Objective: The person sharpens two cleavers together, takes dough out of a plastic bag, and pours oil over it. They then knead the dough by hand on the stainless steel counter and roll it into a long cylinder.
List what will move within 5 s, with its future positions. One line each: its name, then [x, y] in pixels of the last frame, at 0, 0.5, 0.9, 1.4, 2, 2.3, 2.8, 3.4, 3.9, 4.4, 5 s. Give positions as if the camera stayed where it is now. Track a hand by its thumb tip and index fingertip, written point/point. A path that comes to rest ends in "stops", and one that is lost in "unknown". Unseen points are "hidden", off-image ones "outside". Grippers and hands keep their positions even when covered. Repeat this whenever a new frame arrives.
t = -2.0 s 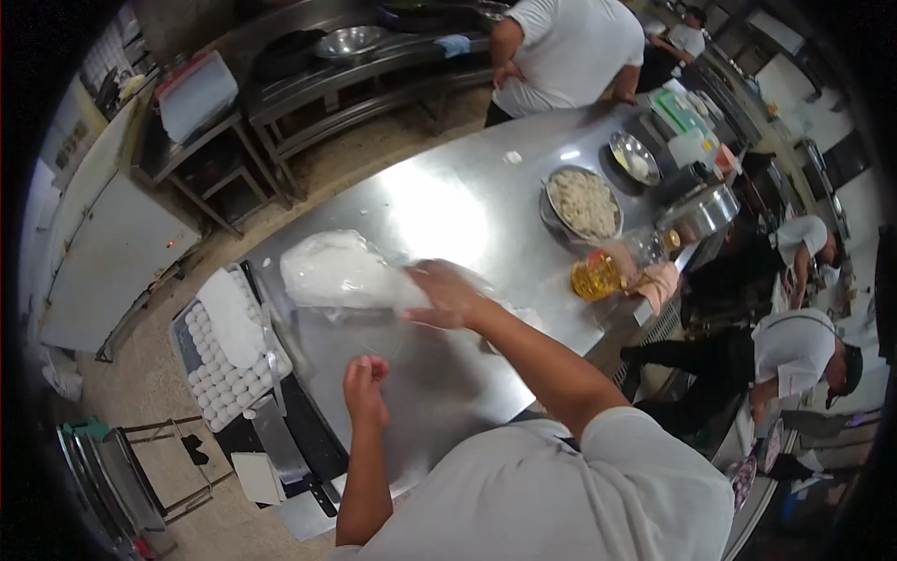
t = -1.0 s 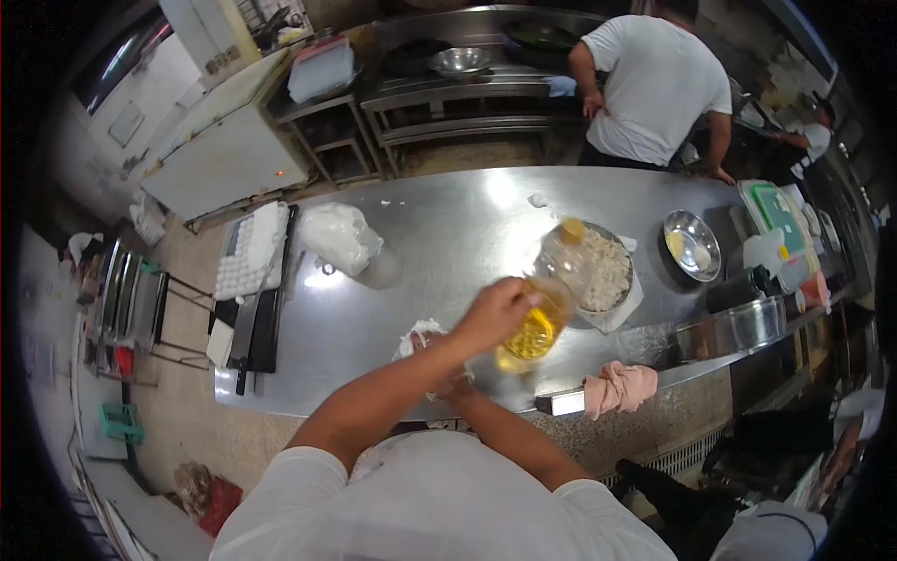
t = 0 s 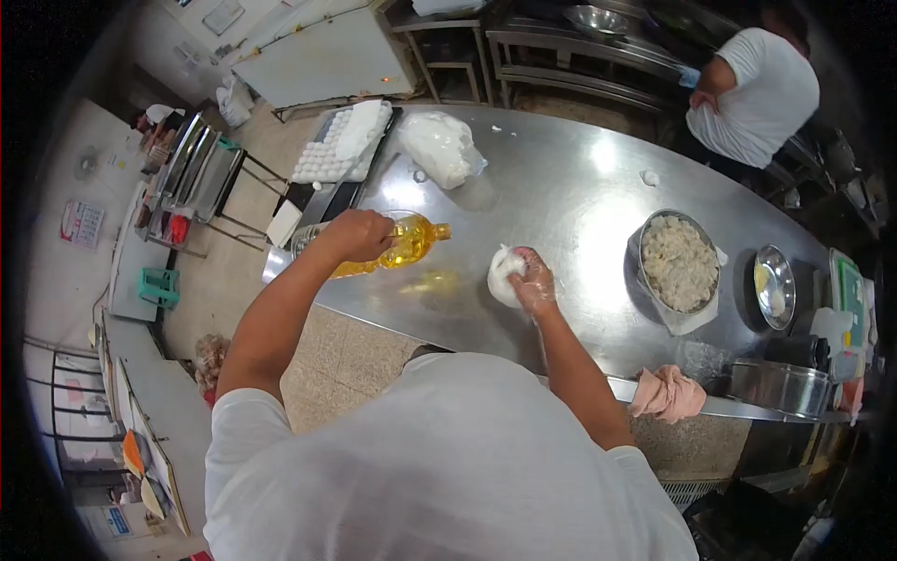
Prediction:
plastic bottle of yellow cooking oil: [378, 243] [429, 227] [425, 224] [453, 226] [651, 328] [651, 346] stops
small lump of white dough: [510, 276] [518, 293] [504, 300] [503, 297] [498, 290] [529, 275] [378, 256] [438, 261] [401, 260] [409, 243] [402, 255]
left hand: [393, 239]/[377, 233] [437, 214]/[418, 207] [430, 217]/[414, 206] [443, 210]/[423, 209] [639, 331]/[634, 319] [548, 338]/[557, 331] [338, 303]/[338, 311] [335, 305]/[345, 305] [459, 294]/[476, 281] [453, 282]/[472, 262] [392, 284]/[403, 272]
right hand: [513, 271]/[516, 249] [510, 292]/[515, 267] [490, 307]/[486, 281] [487, 301]/[485, 277] [482, 298]/[493, 271] [535, 265]/[546, 250] [398, 251]/[402, 236] [453, 257]/[457, 241] unknown

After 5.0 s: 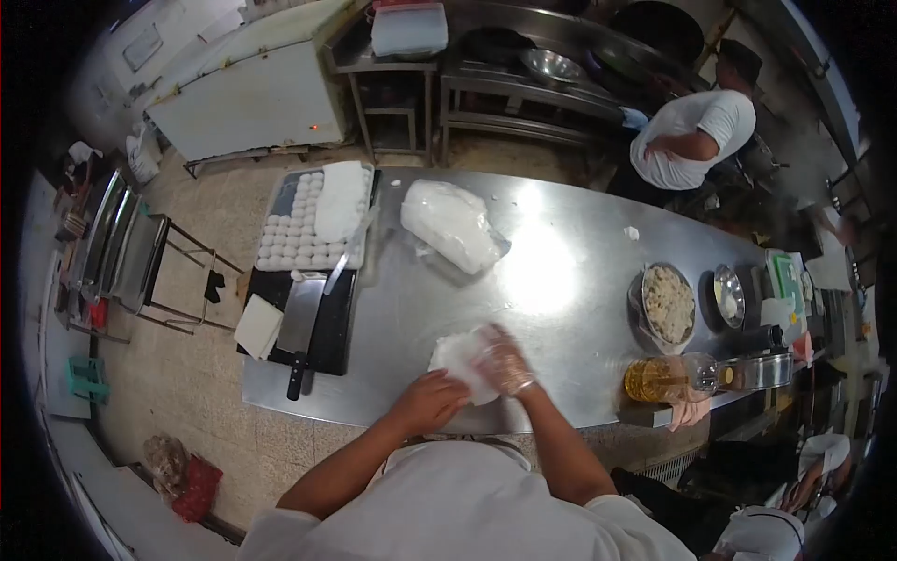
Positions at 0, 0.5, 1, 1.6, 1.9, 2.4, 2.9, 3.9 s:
small lump of white dough: [467, 363] [449, 367] [452, 349] [468, 360] [466, 371] [460, 361] [459, 376] [470, 352]
left hand: [464, 397]/[468, 379] [435, 381]/[440, 372] [491, 375]/[503, 348] [470, 306]/[470, 291] [477, 327]/[477, 313] [495, 374]/[497, 353] [464, 326]/[461, 308] [508, 355]/[512, 328]
right hand: [476, 354]/[482, 327] [450, 365]/[449, 342] [437, 358]/[440, 330] [449, 312]/[450, 302] [449, 342]/[446, 320] unknown

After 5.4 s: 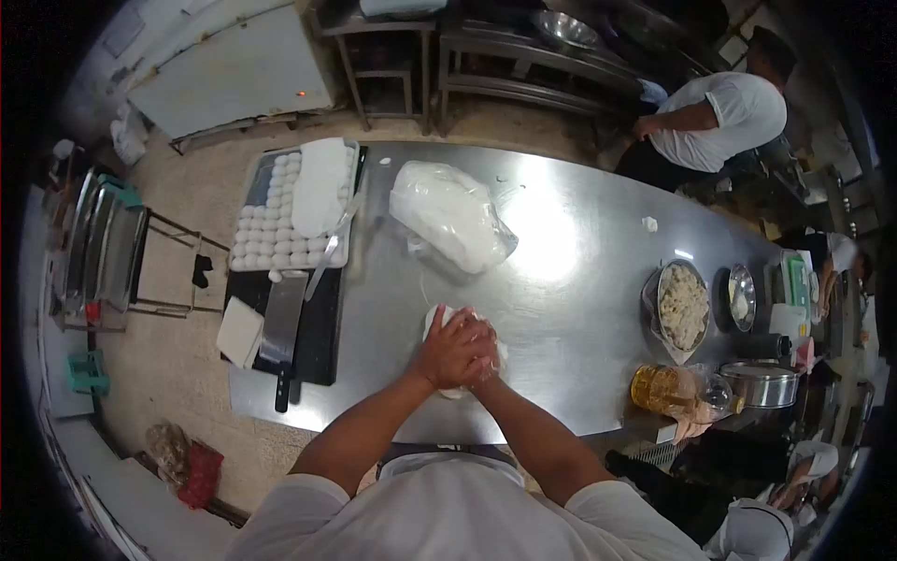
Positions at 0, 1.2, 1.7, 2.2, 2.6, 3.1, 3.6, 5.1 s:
small lump of white dough: [462, 352] [459, 362] [490, 404] [463, 384] [475, 351] [482, 393] [472, 339] [474, 376]
left hand: [487, 359]/[488, 340] [497, 330]/[497, 293] [466, 421]/[489, 389] [461, 363]/[469, 339] [510, 347]/[515, 324] [482, 384]/[473, 355] [534, 341]/[528, 326] [495, 395]/[500, 384]
right hand: [438, 348]/[445, 317] [457, 333]/[466, 309] [531, 357]/[518, 344] [452, 373]/[465, 350] [458, 341]/[463, 328] [473, 381]/[488, 361] [480, 319]/[483, 308] [460, 370]/[469, 354]

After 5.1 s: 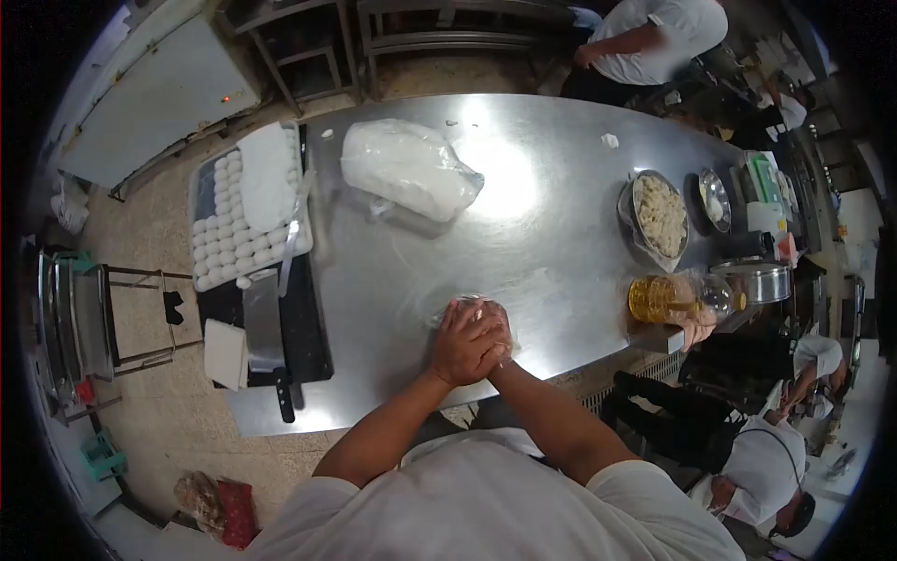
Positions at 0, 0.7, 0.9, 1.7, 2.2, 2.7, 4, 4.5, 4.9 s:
small lump of white dough: [472, 327] [495, 354] [505, 341] [495, 330] [475, 328] [479, 324] [487, 335] [467, 352] [475, 329]
left hand: [499, 340]/[502, 328] [489, 309]/[493, 294] [522, 341]/[505, 314] [499, 292]/[489, 271] [501, 331]/[495, 304] [479, 273]/[452, 256] [473, 354]/[492, 304] [464, 347]/[455, 300] [512, 328]/[511, 302]
right hand: [455, 325]/[460, 306] [489, 340]/[487, 324] [479, 350]/[478, 329] [501, 279]/[498, 288] [456, 314]/[463, 300] [461, 292]/[463, 272] [493, 326]/[490, 311] [459, 349]/[471, 320] [462, 312]/[467, 283]

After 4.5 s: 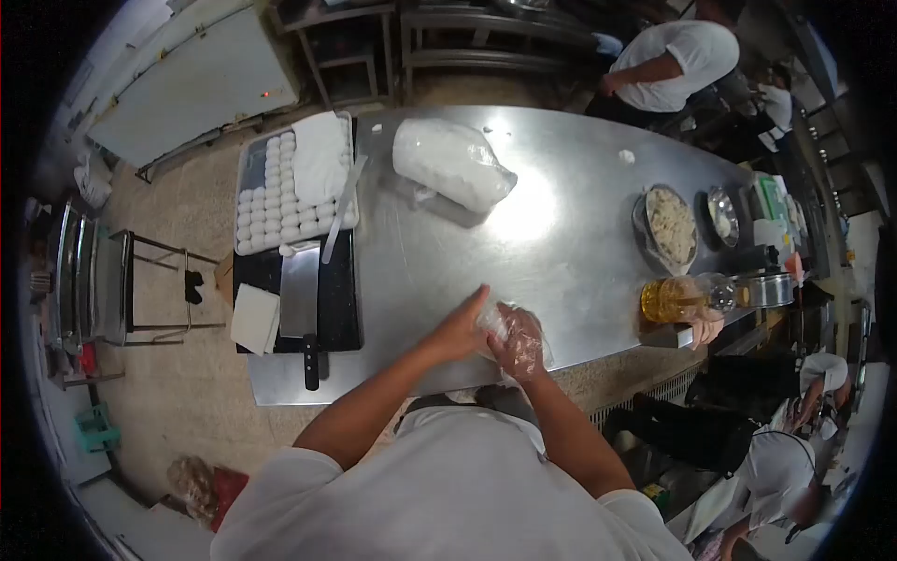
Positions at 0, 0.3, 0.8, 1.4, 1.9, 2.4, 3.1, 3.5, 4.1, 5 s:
small lump of white dough: [495, 331] [502, 313] [521, 325] [492, 307] [524, 317] [494, 336] [508, 309] [516, 326] [509, 307] [513, 328]
left hand: [492, 327]/[486, 283] [537, 312]/[536, 289] [523, 296]/[507, 272] [540, 303]/[535, 279] [511, 338]/[510, 307] [489, 338]/[488, 293] [531, 249]/[523, 245] [552, 329]/[543, 299] [522, 294]/[526, 255] [540, 335]/[541, 309]
right hand: [487, 327]/[500, 301] [489, 299]/[495, 273] [504, 312]/[509, 284] [500, 294]/[501, 281] [530, 302]/[527, 296] [487, 335]/[497, 309] [494, 294]/[499, 270] [513, 325]/[509, 296] [516, 283]/[520, 272] [486, 323]/[494, 298]

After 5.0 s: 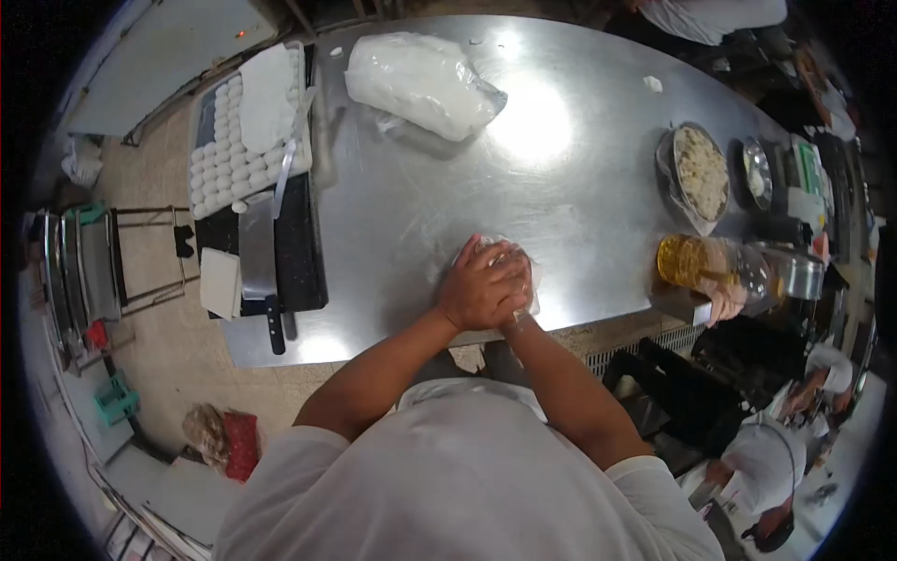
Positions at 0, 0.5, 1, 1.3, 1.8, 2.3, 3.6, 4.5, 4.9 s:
small lump of white dough: [498, 283] [513, 301] [489, 256] [494, 252] [497, 297] [499, 261] [503, 245] [492, 257] [519, 308]
left hand: [527, 299]/[530, 266] [544, 258]/[540, 248] [545, 245]/[537, 212] [500, 196]/[479, 157] [491, 316]/[500, 284] [508, 240]/[510, 228] [506, 247]/[502, 198] [530, 237]/[528, 203] [541, 290]/[543, 259]
right hand: [470, 271]/[480, 242] [496, 301]/[498, 268] [496, 233]/[500, 199] [507, 207]/[526, 200] [492, 280]/[500, 264] [480, 223]/[483, 199] [526, 189]/[529, 202] [471, 227]/[477, 189] [517, 304]/[518, 277]

